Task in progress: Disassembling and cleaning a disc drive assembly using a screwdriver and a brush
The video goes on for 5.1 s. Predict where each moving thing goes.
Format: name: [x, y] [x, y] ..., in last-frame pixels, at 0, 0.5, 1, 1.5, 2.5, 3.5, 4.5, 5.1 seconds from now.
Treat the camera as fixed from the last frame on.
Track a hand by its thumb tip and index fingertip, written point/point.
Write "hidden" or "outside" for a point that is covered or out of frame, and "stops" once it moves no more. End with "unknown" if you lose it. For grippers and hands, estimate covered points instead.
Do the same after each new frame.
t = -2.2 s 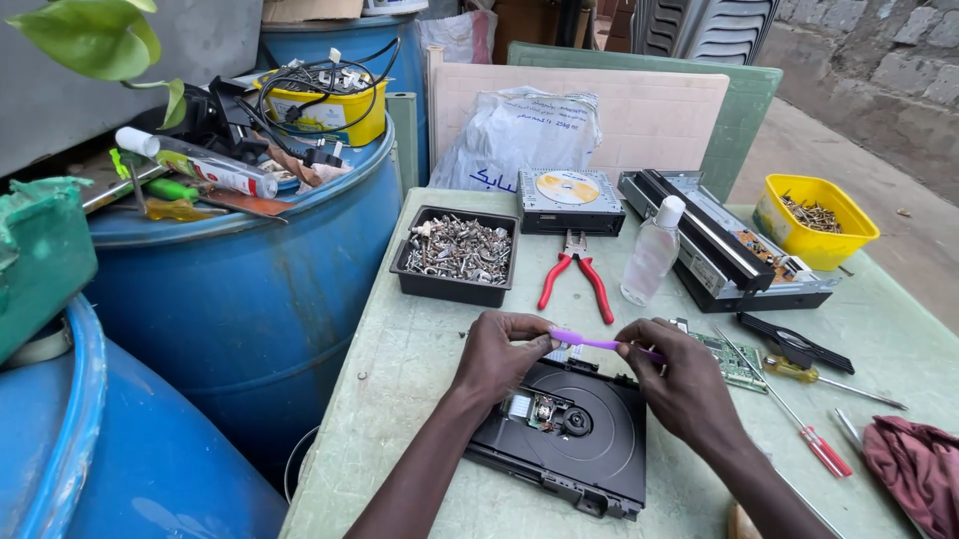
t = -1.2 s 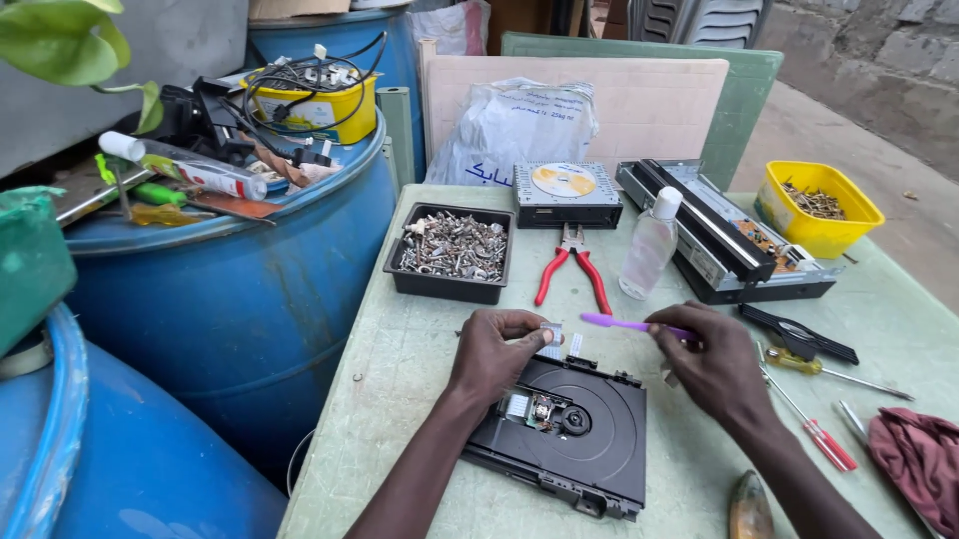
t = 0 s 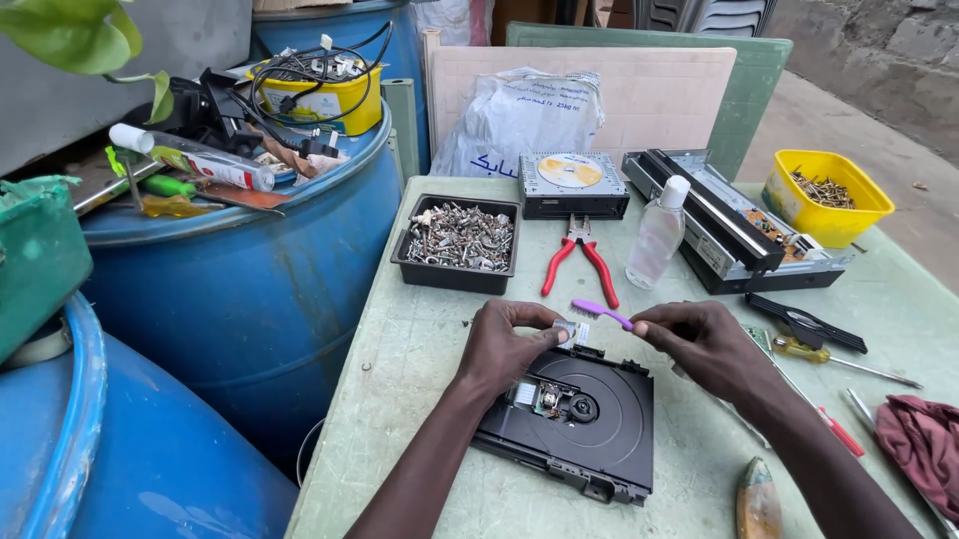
purple toothbrush: [625, 322] [624, 336] [605, 342] [638, 310] [593, 285] [631, 318] [645, 303] [642, 367]
left hand: [566, 338]/[567, 326] [561, 342]/[565, 332] [563, 345]/[568, 332] [562, 338]/[568, 325] [581, 340]/[589, 332] [583, 340]/[582, 330] [581, 341]/[580, 333] [565, 335]/[567, 325]
right hand: [636, 329]/[620, 325] [636, 342]/[618, 341] [619, 345]/[602, 340] [622, 335]/[625, 343] [577, 332]/[583, 327] [641, 315]/[635, 315] [648, 303]/[649, 302] [651, 368]/[650, 365]

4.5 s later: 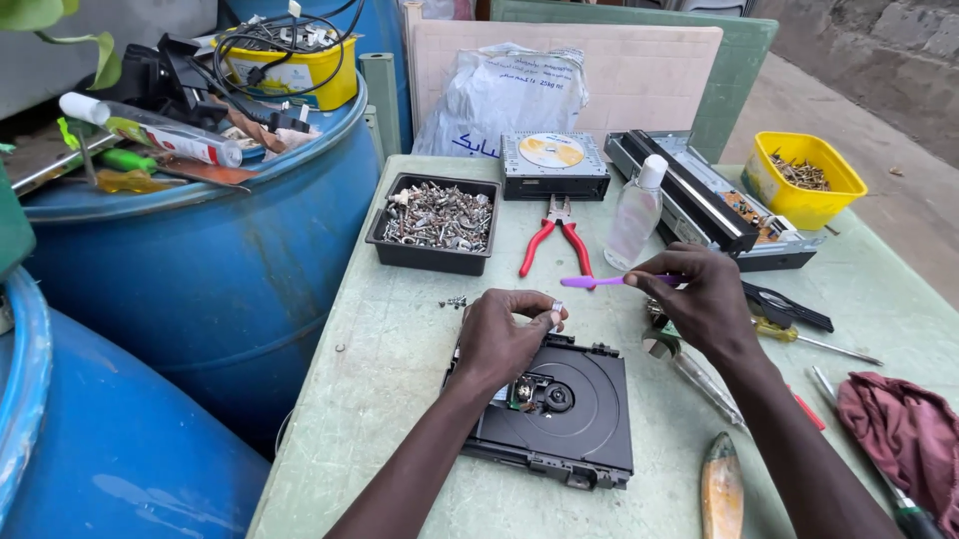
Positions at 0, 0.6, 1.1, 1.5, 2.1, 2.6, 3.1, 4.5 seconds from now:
purple toothbrush: [622, 280] [618, 343] [598, 350] [735, 372] [749, 449] [744, 448] [739, 443] [737, 441]
black disc drive mechanism with ribbon cables: [542, 406] [542, 406] [542, 406] [542, 406] [540, 403] [551, 383] [551, 382] [563, 388]
left hand: [558, 319]/[558, 311] [543, 313]/[545, 303] [544, 314]/[545, 297] [531, 299]/[530, 277] [484, 388]/[472, 329] [539, 456]/[483, 340] [458, 365]/[449, 319] [469, 379]/[476, 353]
right hand: [625, 281]/[626, 279] [627, 344]/[626, 342] [612, 347]/[616, 355] [739, 387]/[732, 383] [764, 485]/[760, 435] [751, 502]/[739, 453] [768, 504]/[743, 425] [768, 504]/[740, 430]

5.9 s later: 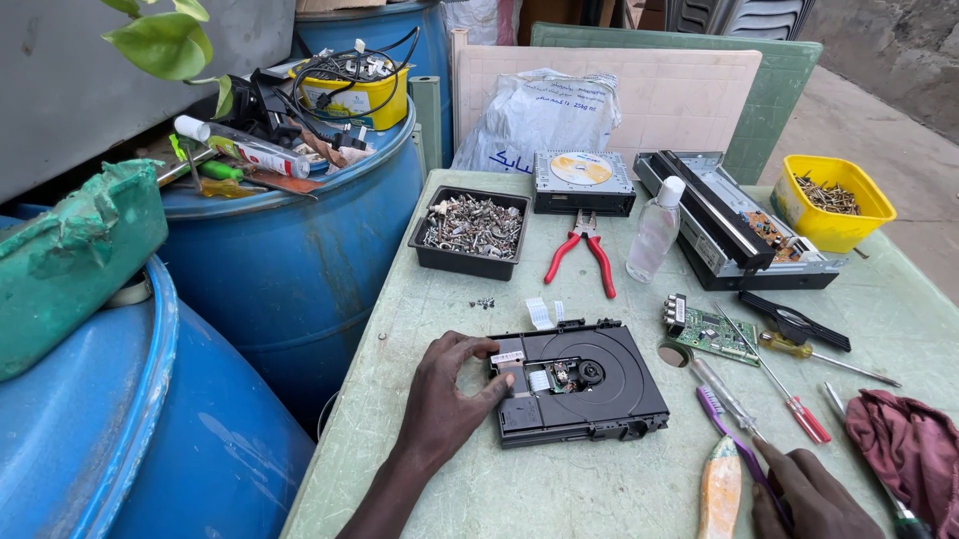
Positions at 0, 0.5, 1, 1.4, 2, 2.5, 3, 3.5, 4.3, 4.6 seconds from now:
purple toothbrush: [740, 448] [753, 447] [731, 409] [731, 418] hidden hidden hidden hidden hidden hidden
left hand: [513, 377]/[502, 345] [544, 442]/[505, 317] [546, 447]/[515, 325] [549, 446]/[522, 328] [552, 453]/[526, 334] stops
right hand: [761, 490]/[759, 433] [784, 482]/[766, 448] [736, 432]/[734, 402] [748, 442]/[737, 406] [599, 373]/[596, 353] [615, 377]/[618, 368] [634, 377]/[622, 383] [632, 377]/[606, 349] stops

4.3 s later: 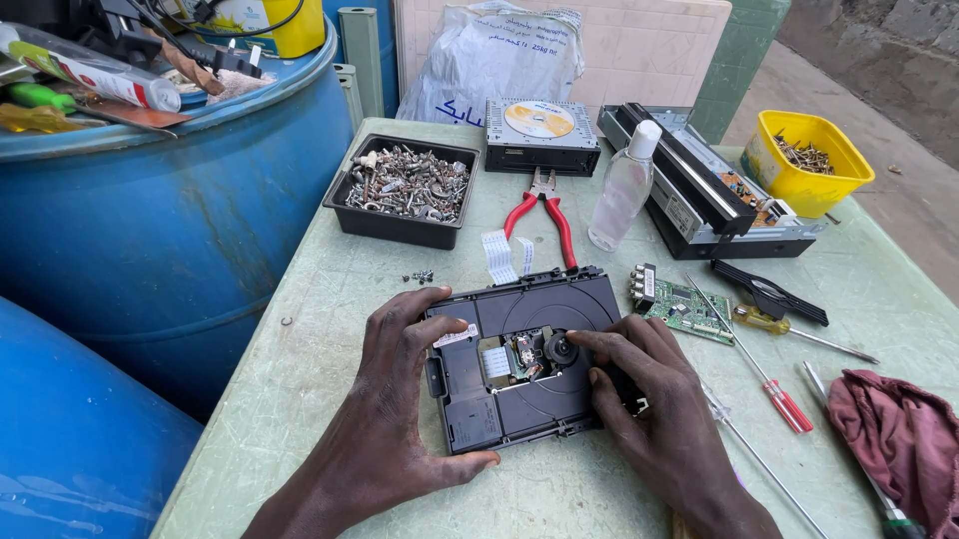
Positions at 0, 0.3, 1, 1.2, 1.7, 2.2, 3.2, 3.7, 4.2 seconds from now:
left hand: [502, 462]/[467, 326] [503, 462]/[468, 327] [502, 462]/[468, 327] [501, 463]/[467, 328] [469, 455]/[456, 326] [469, 444]/[437, 282] [447, 353]/[424, 283] [451, 357]/[430, 278] [454, 363]/[432, 278]
right hand: [595, 370]/[565, 339] [595, 370]/[566, 336] [592, 369]/[568, 333] [592, 369]/[568, 334] [608, 354]/[603, 311] [613, 356]/[591, 323] [610, 348]/[607, 299] [572, 395]/[533, 370] [576, 397]/[529, 367]

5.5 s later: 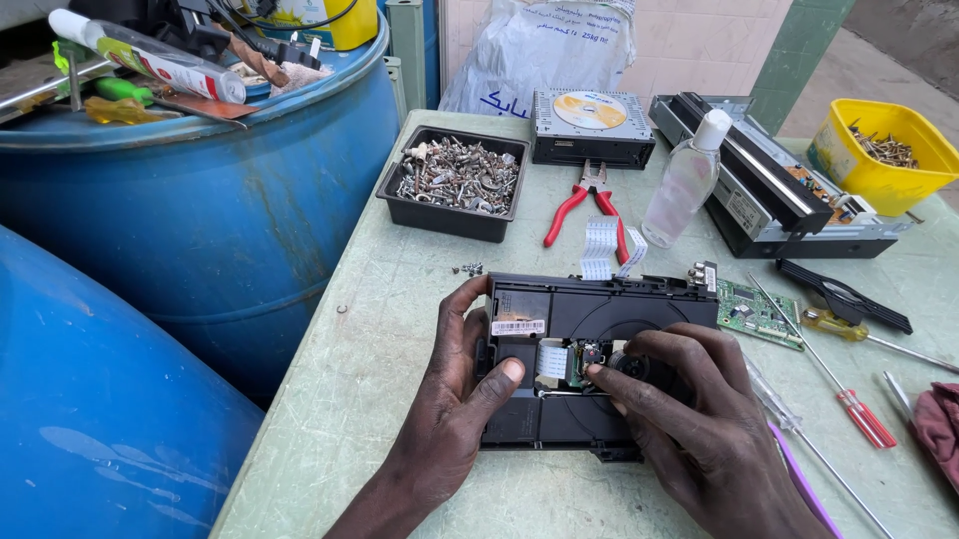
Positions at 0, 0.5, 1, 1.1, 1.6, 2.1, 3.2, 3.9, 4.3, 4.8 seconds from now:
right hand: [634, 400]/[595, 370] [634, 401]/[592, 369] [631, 402]/[594, 370] [629, 404]/[594, 371] [637, 398]/[602, 371] [625, 402]/[598, 366] [618, 402]/[610, 353] [619, 403]/[610, 358] [666, 369]/[669, 334] [675, 366]/[649, 335]

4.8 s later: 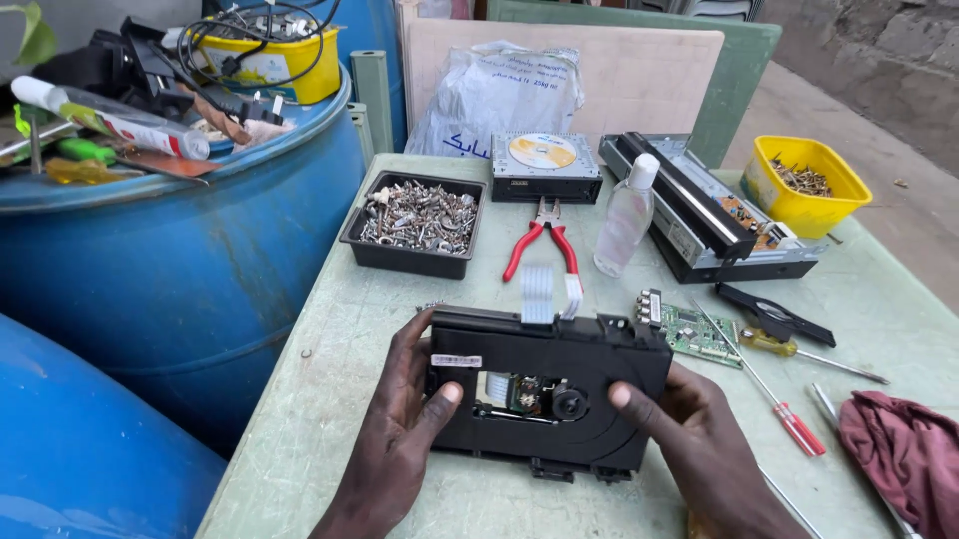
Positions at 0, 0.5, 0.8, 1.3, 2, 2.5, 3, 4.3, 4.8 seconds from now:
black disc drive mechanism with ribbon cables: [542, 391] [517, 392] [512, 407] [511, 419] [550, 451] [549, 450] [548, 453] [554, 455] [549, 464]
left hand: [454, 382]/[437, 304] [419, 371]/[438, 329] [402, 359]/[431, 330] [419, 377]/[438, 330] [459, 393]/[479, 356] [499, 441]/[518, 418] [504, 450]/[523, 424] [504, 451]/[517, 426] [454, 445]/[458, 436]
right hand: [613, 391]/[593, 363] [616, 415]/[564, 386] [583, 451]/[534, 407] [581, 446]/[564, 358] [610, 405]/[591, 387] [610, 405]/[591, 386] [610, 406]/[590, 389] [605, 407]/[591, 385] [602, 411]/[580, 391]

